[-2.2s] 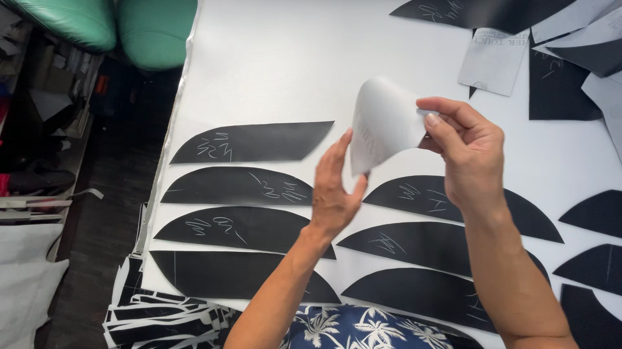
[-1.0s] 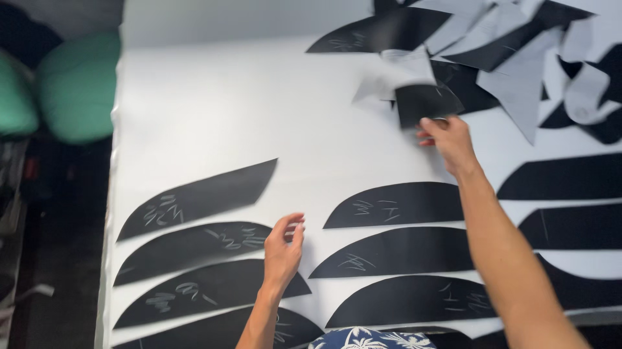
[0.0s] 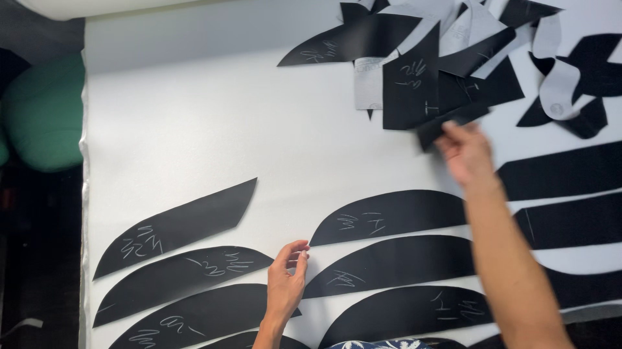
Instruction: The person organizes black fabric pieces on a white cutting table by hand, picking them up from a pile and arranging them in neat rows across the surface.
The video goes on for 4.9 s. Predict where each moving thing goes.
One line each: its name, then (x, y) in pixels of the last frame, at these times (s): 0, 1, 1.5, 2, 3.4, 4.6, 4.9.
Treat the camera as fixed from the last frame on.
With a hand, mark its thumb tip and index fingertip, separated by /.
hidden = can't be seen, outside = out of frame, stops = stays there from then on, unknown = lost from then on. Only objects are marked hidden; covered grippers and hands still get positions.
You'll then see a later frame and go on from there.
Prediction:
black flared trapezoid fabric piece: (478, 89) (463, 79) (429, 98) (314, 203) (304, 207) (300, 208) (295, 207)
large black fabric panel with gray back: (452, 126) (384, 52) stops
left hand: (305, 252)/(306, 241) (305, 254)/(307, 243) (337, 241)/(338, 227) (265, 224)/(258, 213) (243, 255)/(239, 256) (238, 250)/(233, 254) (238, 251)/(233, 256)
right hand: (451, 124)/(456, 118) (444, 77)/(467, 55) (433, 134)/(426, 126) (371, 195)/(358, 194) (349, 186)/(355, 184) (335, 177)/(345, 170) (333, 167)/(340, 158)

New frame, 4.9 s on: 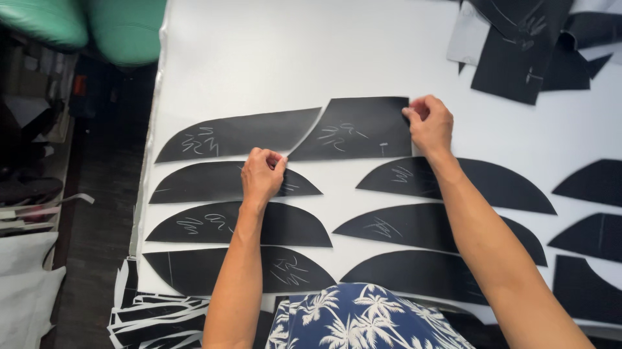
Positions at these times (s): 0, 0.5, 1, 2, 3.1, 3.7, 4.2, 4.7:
black flared trapezoid fabric piece: (517, 56) (517, 56) (516, 45) (513, 87) (513, 86) (484, 120) (481, 122) (476, 122)
left hand: (286, 162)/(280, 165) (283, 156)/(278, 159) (281, 153)/(276, 154) (435, 121)/(416, 115) (452, 112)/(443, 112) (424, 114)/(417, 110) (422, 115)/(415, 113) (418, 113)/(412, 111)
right hand: (404, 113)/(415, 106) (369, 149)/(375, 119) (487, 88)/(491, 81) (533, 79)/(551, 61) (577, 76)/(566, 83) (547, 137)/(549, 138) (540, 142)/(546, 145) (539, 148)/(546, 151)

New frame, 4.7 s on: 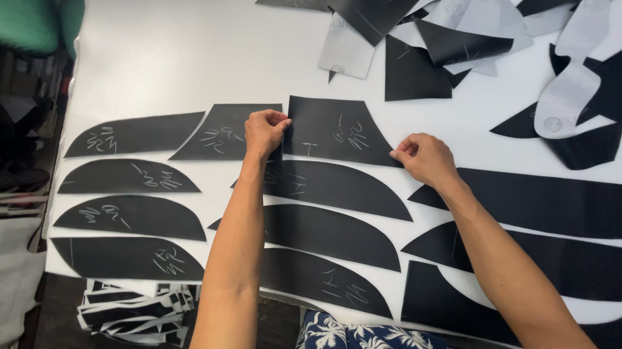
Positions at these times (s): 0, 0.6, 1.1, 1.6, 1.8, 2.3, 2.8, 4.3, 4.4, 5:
black flared trapezoid fabric piece: (336, 130) (332, 130) (328, 139) (334, 141) (334, 141) (334, 141) (337, 132) (358, 121) stops
black flared trapezoid fabric piece: (225, 133) (225, 133) (225, 133) (230, 142) (237, 145) (239, 145) (242, 128) stops
pointed black fabric piece with gray stamped back: (413, 74) (413, 74) (413, 74) (413, 74) (413, 74) (413, 74) (413, 74) (484, 103) (507, 107) outside
left hand: (288, 122)/(284, 119) (288, 122)/(285, 121) (248, 124)/(247, 120) (161, 174)/(159, 170) (170, 175)/(167, 174) (172, 176)/(168, 175) (273, 135)/(269, 134) (375, 217)/(376, 210) (400, 215)/(402, 207) (491, 149)/(490, 134)
right hand: (393, 156)/(402, 159) (391, 156)/(399, 157) (375, 149)/(382, 143) (264, 136)/(276, 138) (267, 139)/(275, 141) (274, 138)/(281, 138) (389, 154)/(396, 148) (519, 129)/(517, 139) (547, 133)/(544, 140) outside

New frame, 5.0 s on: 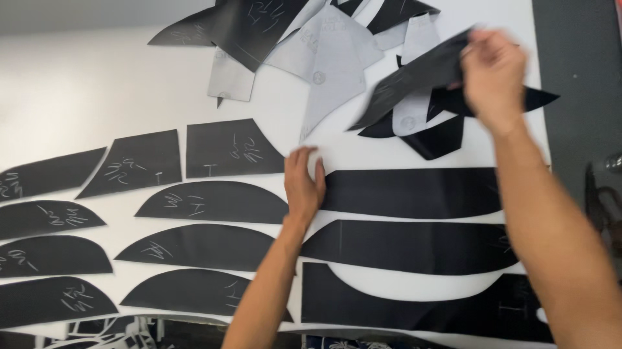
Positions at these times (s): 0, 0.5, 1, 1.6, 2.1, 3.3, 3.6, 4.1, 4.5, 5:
pointed black fabric piece with gray stamped back: (423, 78) (542, 28) (522, 48) stops
black curved triangular fabric piece: (328, 82) (336, 62) (330, 55) (345, 51) (345, 51) (345, 51) (345, 51) (345, 51) (345, 51) (335, 63)
long curved black fabric strip with gray back: (414, 97) (414, 97) (414, 97) (405, 75) (302, 47) stops
black half-oval fabric piece: (476, 105) (476, 105) (476, 105) (476, 105) (476, 105) (476, 120) (474, 120) (485, 119) (483, 121) (455, 136)
long tapered black fabric strip: (437, 105) (437, 105) (437, 105) (437, 105) (410, 74) (378, 8) stops
left hand: (321, 163)/(316, 150) (336, 110)/(329, 94) (325, 81)/(322, 80) (389, 127)/(375, 107) (356, 72)/(353, 80) (398, 135)/(391, 138) (397, 133)/(390, 134) (393, 139)/(388, 142) (388, 146)/(385, 145) (358, 122)/(350, 128)
right hand: (469, 53)/(465, 43) (538, 43)/(542, 31) (479, 92)/(487, 62) (419, 94)/(419, 55) (458, 61)/(460, 51) (541, 124)/(545, 119) (544, 132)/(544, 132) (548, 139)/(552, 136) (538, 147)/(549, 142) (511, 147)/(515, 147)

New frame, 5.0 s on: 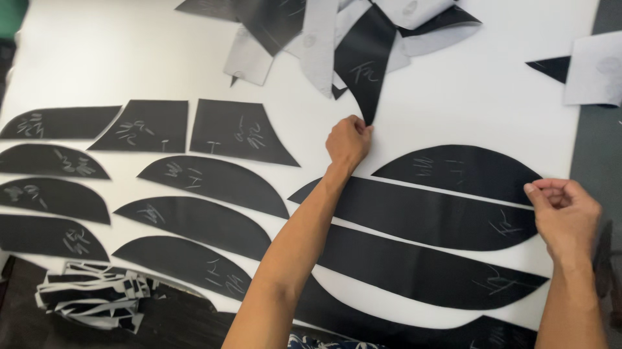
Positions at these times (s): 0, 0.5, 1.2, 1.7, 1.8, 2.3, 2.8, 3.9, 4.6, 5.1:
black curved triangular fabric piece: (363, 60) (381, 116) (366, 144) (346, 132) (353, 131) (352, 128) (344, 133) stops
long curved black fabric strip with gray back: (319, 44) (319, 44) (319, 44) (319, 44) (319, 44) (319, 44) (319, 44) (318, 15) (501, 102) (594, 75)
black half-oval fabric piece: (457, 172) (479, 174) stops
left hand: (372, 128)/(363, 132) (417, 180)/(411, 179) (312, 130)/(337, 123) (298, 139)/(300, 141) (296, 138)/(298, 139) (308, 135)/(310, 141) (300, 136)/(301, 144) (297, 129)/(299, 142) (307, 130)/(310, 141) (481, 140)/(484, 80)
right hand: (532, 192)/(538, 192) (427, 155)/(422, 146) (397, 135)/(375, 119) (406, 110)/(407, 104) (409, 111)/(410, 105) (396, 123)/(412, 103) (386, 133)/(404, 100) (324, 79)/(336, 79) (600, 93)/(617, 81) (621, 95)/outside

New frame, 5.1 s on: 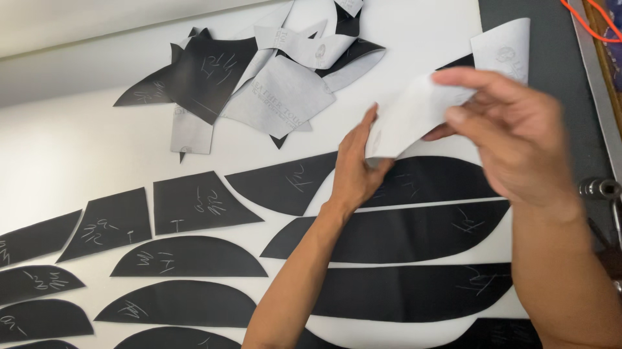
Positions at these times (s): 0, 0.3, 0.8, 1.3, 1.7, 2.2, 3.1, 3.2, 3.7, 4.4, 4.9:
long curved black fabric strip with gray back: (413, 114) (411, 107) (383, 145) (343, 166) (182, 267) outside outside outside outside outside outside
black leaf-shaped fabric piece: (148, 90) (148, 90) (148, 90) (148, 90) (148, 90) (148, 90) (148, 90) (148, 90) (148, 90) (262, 68) (234, 53)
left hand: (394, 162)/(375, 115) (443, 161)/(442, 159) (393, 150)/(390, 149) (374, 162)/(370, 142) (215, 201)/(226, 190) outside/(8, 277) outside outside outside outside outside
right hand: (458, 112)/(444, 81) (432, 108)/(430, 35) (412, 145)/(418, 122) (406, 182)/(407, 155) (337, 245)/(336, 226) (114, 258)/(122, 247) (69, 219)/(79, 213) (73, 219)/(84, 211) (74, 216)/(87, 211) (160, 126)/(152, 108) (100, 107)/(97, 103)

